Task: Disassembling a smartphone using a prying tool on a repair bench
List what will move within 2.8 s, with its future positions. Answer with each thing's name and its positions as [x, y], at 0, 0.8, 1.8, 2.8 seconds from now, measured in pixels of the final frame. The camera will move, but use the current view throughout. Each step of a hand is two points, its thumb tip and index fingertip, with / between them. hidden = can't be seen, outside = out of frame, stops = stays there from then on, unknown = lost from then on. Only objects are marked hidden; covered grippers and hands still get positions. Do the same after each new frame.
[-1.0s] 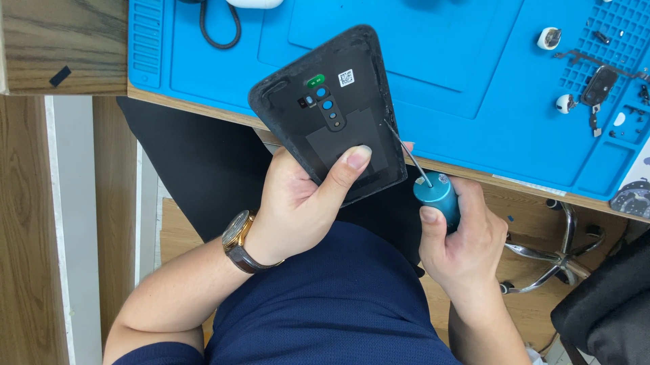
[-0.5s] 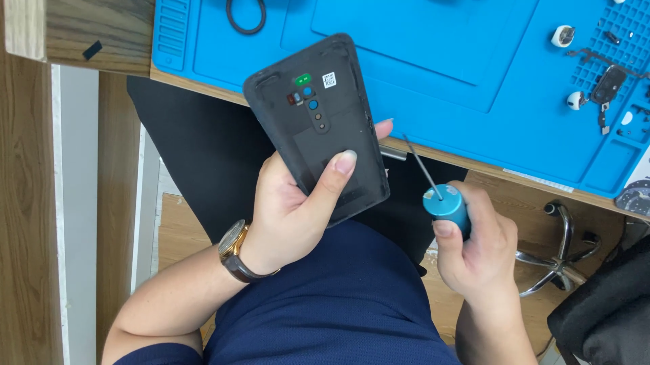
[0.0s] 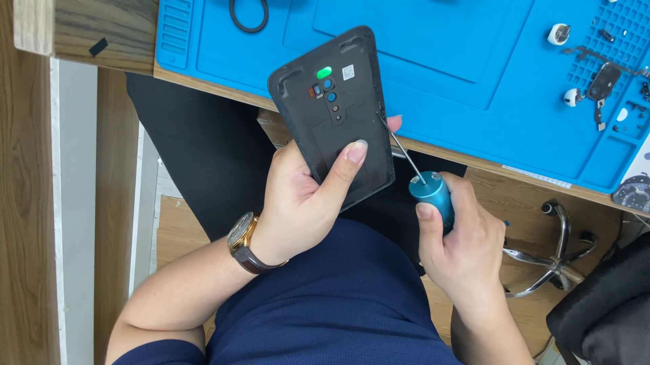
black smartphone back cover: [334, 120] [339, 121] [344, 127] [288, 113]
teal rotary tool with thin metal shaft: [430, 196] [432, 184] [431, 183] [454, 209]
left hand: [362, 149]/[383, 118] [358, 153]/[372, 144] [362, 158]/[386, 131] [316, 137]/[354, 118]
right hand: [426, 203]/[436, 182] [427, 194]/[437, 177] [426, 192]/[437, 178] [452, 226]/[434, 198]

